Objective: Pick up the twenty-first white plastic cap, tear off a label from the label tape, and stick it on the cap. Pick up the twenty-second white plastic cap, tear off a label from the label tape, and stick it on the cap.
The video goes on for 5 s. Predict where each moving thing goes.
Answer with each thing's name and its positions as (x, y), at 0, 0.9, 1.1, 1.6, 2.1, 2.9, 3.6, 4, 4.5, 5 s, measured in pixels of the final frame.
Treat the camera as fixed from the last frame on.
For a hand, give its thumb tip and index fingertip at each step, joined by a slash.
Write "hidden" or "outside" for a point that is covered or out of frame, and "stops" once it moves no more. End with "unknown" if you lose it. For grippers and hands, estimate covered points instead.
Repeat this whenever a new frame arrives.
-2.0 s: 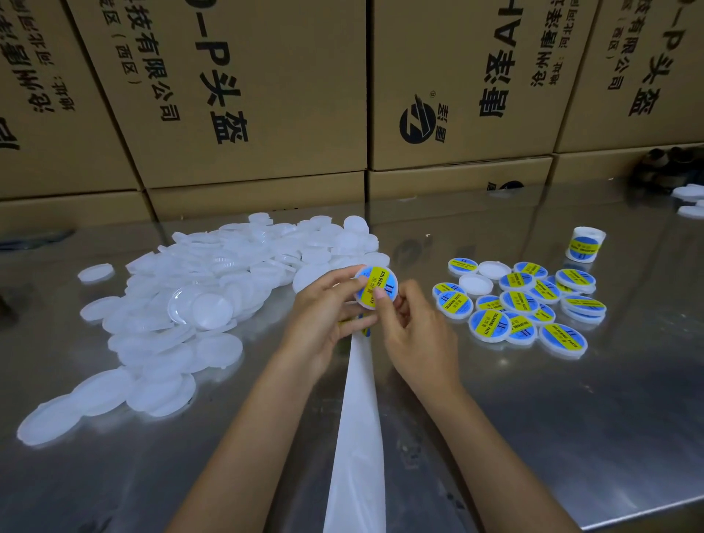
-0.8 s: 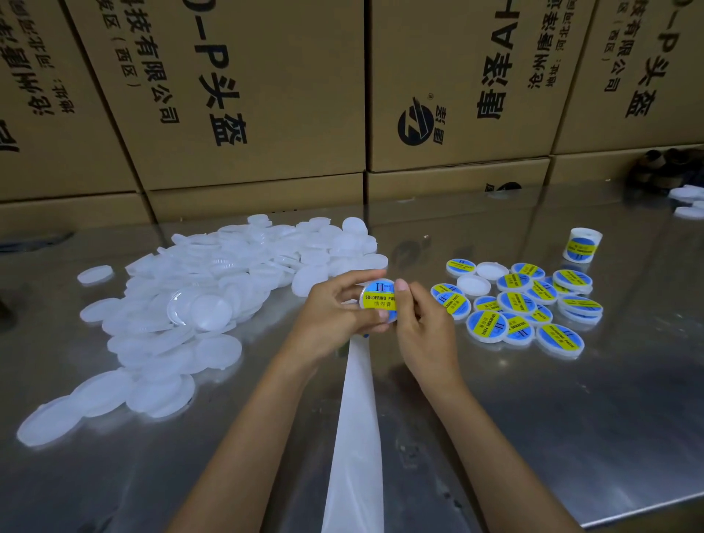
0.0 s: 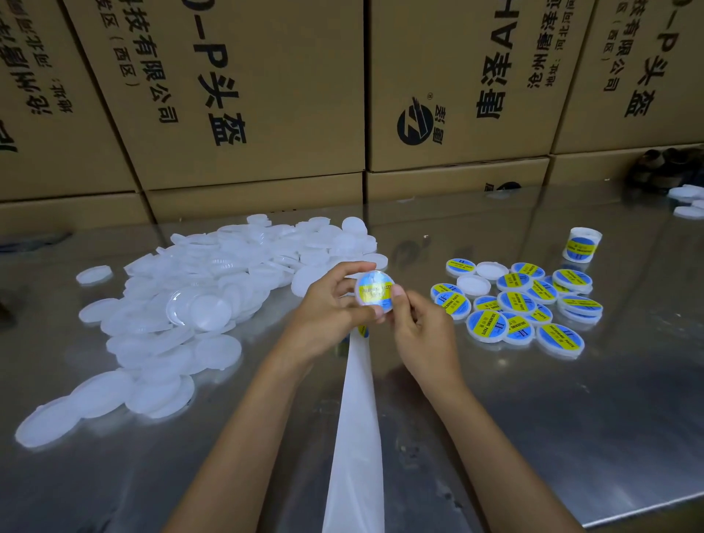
white plastic cap with blue and yellow label: (375, 290) (400, 282) (448, 288) (450, 310) stops
white plastic cap: hidden hidden hidden hidden hidden (267, 293) (271, 284) (377, 296) (360, 288) (329, 293)
white plastic cap: hidden hidden hidden hidden hidden (268, 294) (276, 317) stops
left hand: (380, 312)/(378, 270) (349, 292)/(357, 263) (311, 285)/(326, 272) (270, 288)/(286, 276) (211, 323)/(194, 297) (248, 280)/(252, 291) (274, 279)/(266, 278) (361, 303)/(373, 287) (353, 285)/(359, 284) (322, 286)/(328, 288)
right hand: (397, 288)/(393, 322) (399, 289)/(391, 313) (436, 292)/(421, 301) (420, 301)/(411, 299) (409, 305)/(399, 303) (394, 302)/(384, 311) (388, 303)/(380, 315) (389, 285)/(372, 304) (386, 300)/(379, 298) (356, 330)/(361, 305)

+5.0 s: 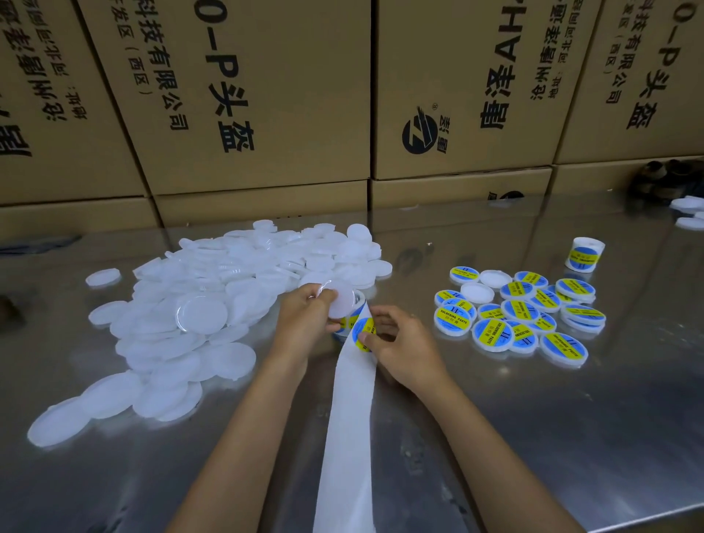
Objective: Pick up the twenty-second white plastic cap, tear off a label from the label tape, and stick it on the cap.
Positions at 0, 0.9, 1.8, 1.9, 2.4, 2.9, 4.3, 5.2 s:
white plastic cap: (336, 299) (356, 297) (351, 290) (360, 291) (384, 302) (386, 303) (391, 303) (388, 310)
label tape roll with white backing strip: (351, 315) (357, 327) (335, 315) stops
round blue and yellow label: (364, 333) (370, 339) (395, 310) (394, 308) (388, 302) (388, 303) (391, 303) (388, 310)
left hand: (328, 292)/(334, 294) (355, 286)/(360, 290) (348, 283)/(350, 260) (358, 286)/(362, 260) (362, 293)/(387, 278) (376, 307)/(390, 278) (383, 299)/(395, 279) (387, 320)/(391, 278)
right hand: (361, 336)/(367, 311) (362, 340)/(382, 332) (393, 311)/(405, 301) (392, 309)/(402, 298) (390, 305)/(402, 291) (385, 306)/(399, 293) (416, 284)/(408, 317) (409, 291)/(410, 327)

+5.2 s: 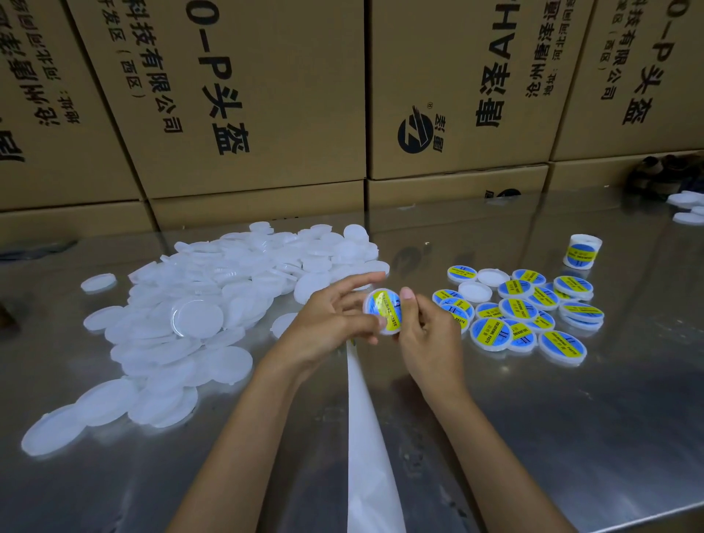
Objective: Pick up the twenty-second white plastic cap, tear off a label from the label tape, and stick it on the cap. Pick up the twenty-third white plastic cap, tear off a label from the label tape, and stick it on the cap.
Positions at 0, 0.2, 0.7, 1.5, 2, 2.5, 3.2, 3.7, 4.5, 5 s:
white plastic cap: (384, 311) (381, 310) (371, 313) (377, 302) (366, 303) (401, 301) (470, 304) stops
white plastic cap: (285, 325) (285, 325) (285, 325) (285, 325) (285, 325) (285, 325) (285, 325) (291, 331) (365, 291) (291, 292)
round blue and yellow label: (384, 311) (381, 310) (371, 313) (377, 302) (366, 303) (401, 301) (470, 303) stops
left hand: (384, 322)/(387, 279) (382, 316)/(382, 284) (364, 277)/(376, 292) (385, 312)/(376, 280) (363, 284)/(363, 282) (360, 280)/(373, 276) (285, 317)/(287, 299) (303, 336)/(285, 320) (368, 299)/(373, 267) (318, 298)/(307, 289)
right hand: (406, 292)/(407, 328) (405, 288)/(403, 324) (363, 307)/(381, 330) (405, 287)/(394, 322) (368, 308)/(386, 331) (416, 286)/(402, 327) (444, 312)/(432, 305) (384, 319)/(379, 316) (374, 304)/(366, 318) (351, 336)/(358, 300)

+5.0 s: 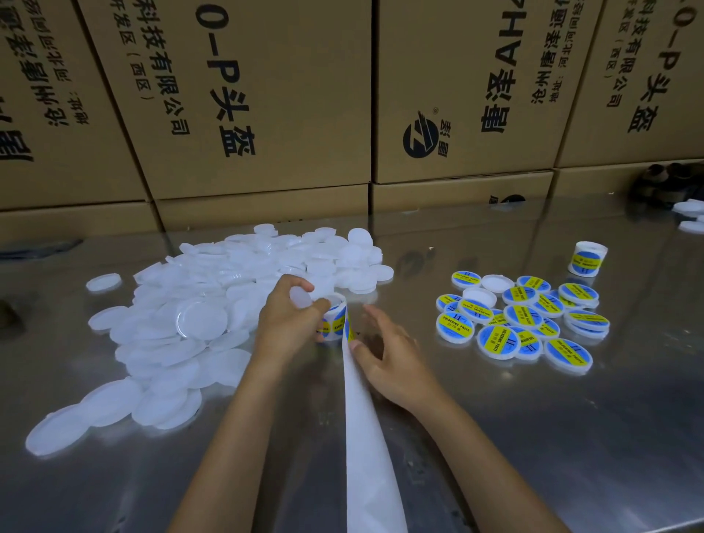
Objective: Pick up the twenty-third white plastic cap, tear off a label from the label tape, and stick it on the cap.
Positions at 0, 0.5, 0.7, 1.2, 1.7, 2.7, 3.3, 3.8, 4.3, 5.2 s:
white plastic cap: (301, 298) (306, 300) (307, 302) (317, 306) (322, 313) (315, 314) (344, 292) (335, 289) (339, 292) (348, 290)
label tape roll with white backing strip: (331, 318) (341, 312) (356, 309) (360, 308) (361, 308) (360, 311) (355, 324) stops
round blue and yellow label: (350, 332) (344, 337) (341, 339) (348, 346) (350, 348) (371, 356) (378, 301) (355, 293) stops
left hand: (323, 302)/(312, 292) (338, 314)/(316, 287) (339, 316)/(316, 288) (353, 322)/(331, 295) (356, 327)/(336, 305) (349, 325)/(329, 304) (346, 292)/(354, 261) (335, 281)/(352, 267) (338, 283)/(357, 267) (352, 288)/(365, 267)
right hand: (355, 340)/(362, 304) (344, 349)/(346, 330) (347, 349)/(346, 341) (353, 344)/(362, 331) (357, 345)/(358, 332) (367, 343)/(369, 341) (373, 301)/(383, 288) (347, 293)/(360, 279) (349, 292)/(362, 279) (363, 281)/(384, 314)

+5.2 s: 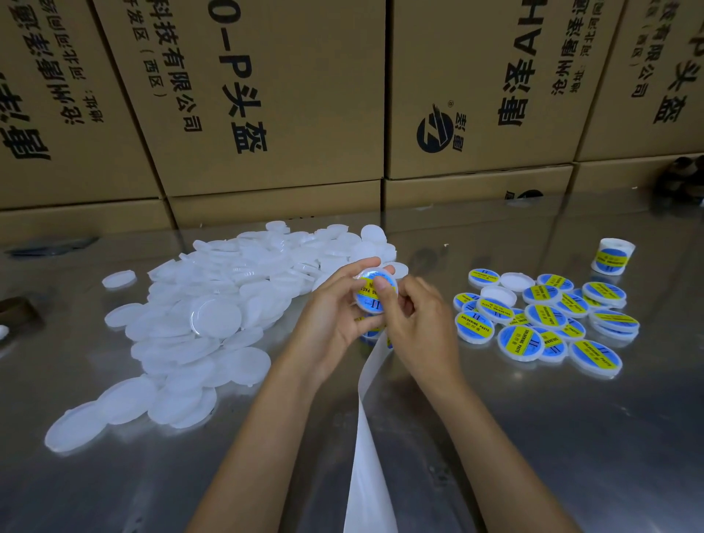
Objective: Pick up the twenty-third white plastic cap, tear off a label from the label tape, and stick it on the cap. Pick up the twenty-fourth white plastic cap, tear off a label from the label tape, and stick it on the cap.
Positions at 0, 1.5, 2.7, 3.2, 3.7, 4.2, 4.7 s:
white plastic cap: (375, 290) (377, 294) (359, 289) (371, 295) (426, 273) (505, 307) (513, 312)
round blue and yellow label: (375, 291) (377, 294) (359, 289) (371, 295) (426, 273) (505, 306) (513, 311)
left hand: (369, 286)/(382, 264) (370, 294)/(369, 272) (360, 280)/(335, 285) (358, 276)/(347, 289) (367, 306)/(369, 277) (327, 311)/(335, 302) (274, 302)/(277, 288)
right hand: (380, 279)/(402, 313) (371, 287)/(372, 278) (375, 291)/(374, 313) (380, 294)/(389, 321) (428, 279)/(418, 304) (487, 302)/(468, 296) (415, 303)/(406, 306)

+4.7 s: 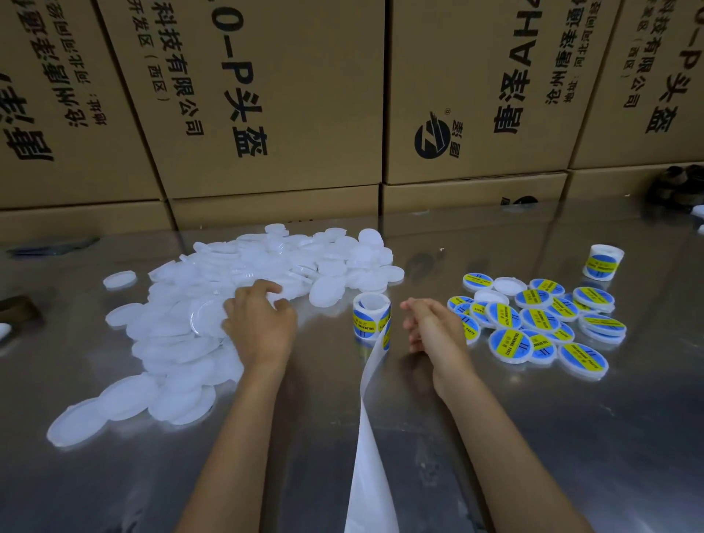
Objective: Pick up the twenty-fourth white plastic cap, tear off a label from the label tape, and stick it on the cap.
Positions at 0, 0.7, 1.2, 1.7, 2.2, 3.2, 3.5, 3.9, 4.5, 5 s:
white plastic cap: hidden (255, 289) (368, 296) (362, 302) (345, 308) (349, 308) (347, 308) (351, 309) (353, 309) (347, 308)
round blue and yellow label: hidden hidden hidden hidden (377, 328) (374, 319) (370, 325) (372, 329) (375, 330) (363, 339)
left hand: (273, 303)/(276, 289) (248, 286)/(246, 282) (351, 294)/(352, 287) (363, 307)/(366, 279) (345, 311)/(358, 287) (358, 326)/(364, 296) (352, 326)/(363, 295) (364, 324)/(366, 296) (363, 320)/(368, 297) (358, 310)/(360, 296)
right hand: (410, 305)/(401, 309) (398, 310)/(393, 319) (368, 295)/(387, 295) (403, 299)/(397, 287) (366, 333)/(383, 308) (367, 327)/(386, 318) (367, 330)/(380, 317) (365, 335)/(378, 328) (373, 333)/(387, 332) (363, 358)/(376, 349)

